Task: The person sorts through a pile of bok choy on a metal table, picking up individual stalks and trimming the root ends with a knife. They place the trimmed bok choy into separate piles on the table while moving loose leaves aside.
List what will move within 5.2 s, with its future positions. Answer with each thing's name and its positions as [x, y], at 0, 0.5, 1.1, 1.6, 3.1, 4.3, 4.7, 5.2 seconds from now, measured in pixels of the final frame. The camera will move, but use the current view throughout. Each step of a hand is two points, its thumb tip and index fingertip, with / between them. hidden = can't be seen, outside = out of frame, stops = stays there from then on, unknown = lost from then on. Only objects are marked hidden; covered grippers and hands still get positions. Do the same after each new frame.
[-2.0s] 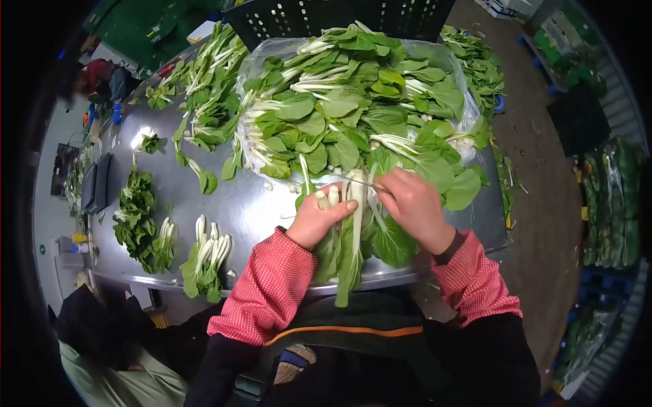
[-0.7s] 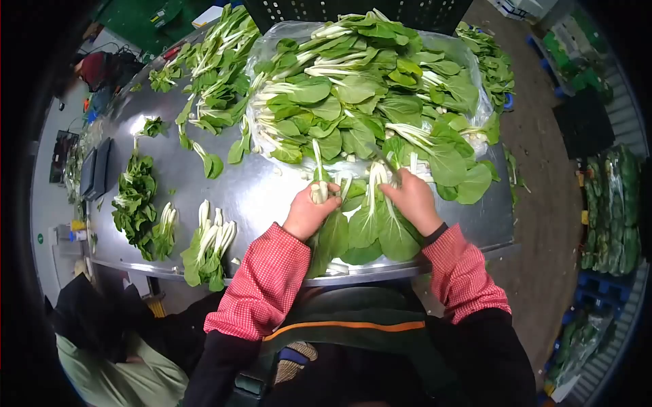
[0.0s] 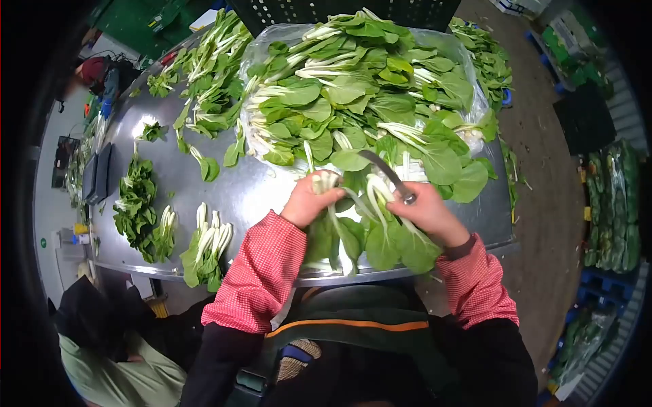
curved knife: [387, 173] [378, 183] [417, 124] [389, 157] [333, 197] [386, 165] [389, 171] [373, 174]
handful of bok choy: [326, 222] [334, 227] [332, 220] [341, 211] [316, 235] hidden hidden hidden
handful of bok choy: hidden hidden hidden hidden hidden [369, 219] [356, 232] [367, 230]
left hand: [343, 194]/[341, 177] [354, 210]/[350, 198] [338, 205]/[336, 195] [357, 190]/[353, 162] [331, 213]/[329, 195] [356, 178]/[359, 165] [358, 200]/[358, 188] [352, 219]/[355, 199]
right hand: [390, 205]/[394, 203] [380, 215]/[383, 213] [407, 138]/[414, 136] [376, 189]/[373, 189] [342, 224]/[345, 206] [373, 198]/[373, 202] [393, 191]/[396, 187] [360, 208]/[364, 202]

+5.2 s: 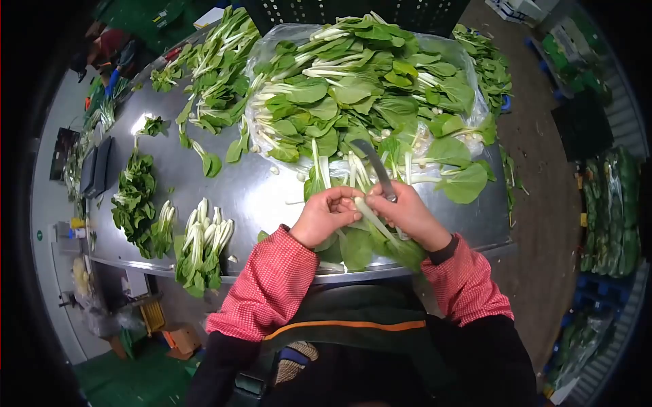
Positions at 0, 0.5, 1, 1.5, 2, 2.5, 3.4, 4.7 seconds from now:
curved knife: [379, 171] [368, 176] [372, 158] [383, 184] [418, 157] [382, 169] hidden hidden
handful of bok choy: [372, 226] [341, 234] [308, 223] [357, 231] [358, 232] [363, 227] [181, 242] hidden
left hand: [357, 215]/[360, 196] [350, 213]/[352, 199] [308, 175]/[314, 174] [376, 198]/[376, 196] [372, 197]/[371, 187] [371, 209]/[374, 191] [196, 225]/[175, 212] [297, 219]/[298, 211]
right hand: [367, 204]/[370, 198] [369, 208]/[373, 198] [372, 178]/[374, 179] [400, 191]/[404, 187] [407, 189]/[405, 188] [388, 201]/[389, 199] [315, 134]/[315, 112] [350, 192]/[353, 189]

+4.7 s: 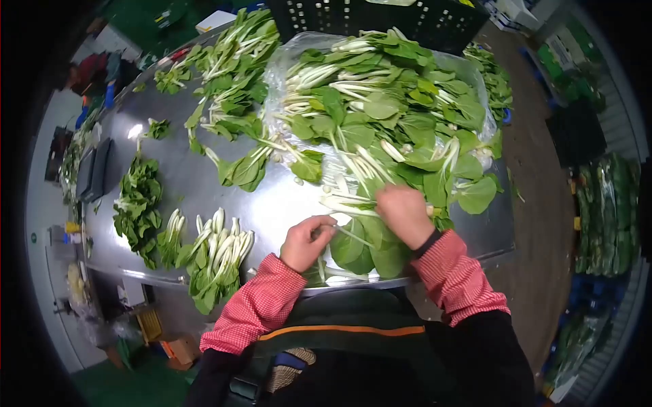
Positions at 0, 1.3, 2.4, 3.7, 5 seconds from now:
curved knife: hidden [370, 167] [373, 181] [430, 188] [442, 186]
handful of bok choy: hidden [342, 233] [357, 236] [390, 205] [405, 222]
left hand: [332, 231]/[333, 223] [351, 208]/[355, 192] [375, 227]/[367, 185] [419, 180]/[413, 165] [417, 216]/[415, 208]
right hand: [384, 205]/[387, 203] [362, 199]/[362, 186] [374, 210]/[371, 193] [433, 207]/[436, 197] [438, 213]/[443, 214]

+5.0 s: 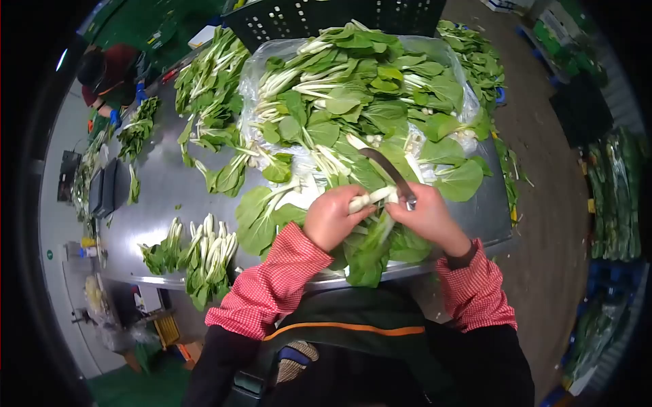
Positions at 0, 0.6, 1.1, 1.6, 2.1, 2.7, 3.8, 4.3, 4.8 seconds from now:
curved knife: [393, 174] [335, 139] [333, 104] [392, 129] [390, 151] [417, 139] [351, 171] [361, 150] [374, 146]
handful of bok choy: [354, 216] [298, 226] [269, 224] [313, 212] [325, 219] [298, 218] [345, 219] [339, 228] [320, 223]
left hand: [368, 208]/[364, 200] [309, 214]/[304, 202] [281, 198]/[280, 191] [330, 185]/[327, 171] [345, 197]/[343, 184] [310, 203]/[301, 184] [357, 197]/[352, 184] [356, 201]/[349, 190] [332, 198]/[323, 184]
right hand: [390, 204]/[400, 204] [337, 159]/[347, 151] [326, 139]/[335, 145] [395, 152]/[401, 147] [392, 168]/[397, 153] [418, 160]/[425, 150] [375, 174]/[378, 168] [357, 190]/[365, 188] [368, 179]/[382, 188]

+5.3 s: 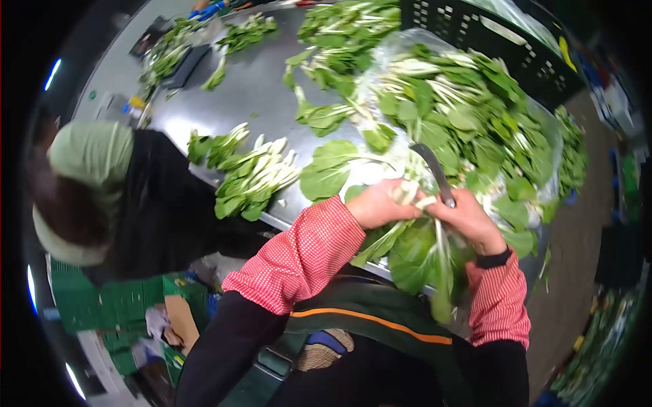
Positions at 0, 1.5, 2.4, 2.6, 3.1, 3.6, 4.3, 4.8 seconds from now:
curved knife: [436, 171] [269, 167] [207, 67] [223, 66] hidden hidden hidden [515, 116]
pile of trimmed bok choy: [255, 178] [252, 184] [210, 89] [224, 87] stops
heap of loose bok choy leaves: [448, 239] [448, 239] [448, 239] [448, 239] [448, 239] [439, 251] [536, 260] [535, 252]
clump of untrimmed bok choy: [474, 81] [474, 81] [474, 81] [474, 81] [474, 81] [474, 81] [474, 81] [488, 89]
left hand: [419, 214]/[424, 203] [247, 154]/[250, 152] [202, 83]/[205, 86] [211, 86]/[211, 93] [208, 116]/[203, 106] [276, 158]/[279, 150] [395, 176]/[397, 169] [468, 88]/[469, 60]
right hand: [429, 207]/[438, 218] [264, 169]/[261, 187] [202, 74]/[210, 78] [220, 75]/[229, 75] [245, 111]/[253, 90] [385, 212]/[398, 189] [558, 221]/[572, 216] [504, 114]/[509, 127]

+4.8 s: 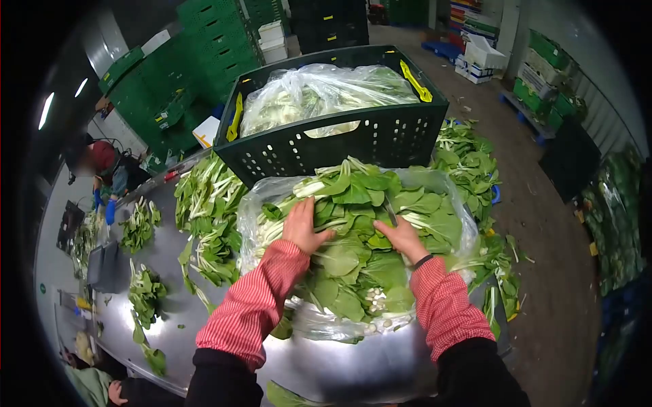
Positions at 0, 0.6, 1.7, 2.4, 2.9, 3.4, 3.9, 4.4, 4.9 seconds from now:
curved knife: [390, 211] hidden [345, 300] [387, 345] [423, 331] [433, 344] [356, 321] [377, 356] [405, 335]
clump of untrimmed bok choy: [351, 198] [328, 265] [304, 325] stops
handful of bok choy: hidden hidden [348, 338] [376, 384] [382, 381] [376, 377] [315, 384] [351, 393] [337, 384]
left hand: [327, 228]/[312, 196] [290, 275]/[294, 263] [287, 357]/[290, 350] [377, 361]/[386, 352] [397, 372]/[397, 343] [394, 378]/[391, 356] [336, 361]/[336, 353] [374, 373]/[375, 363] [353, 374]/[354, 357]
right hand: [377, 222]/[391, 223] [342, 297]/[347, 296] [350, 315]/[360, 316] [404, 357]/[408, 354] [412, 355]/[414, 345] [419, 369]/[420, 366] [356, 337]/[370, 332] [399, 361]/[404, 358] [400, 358]/[410, 348]

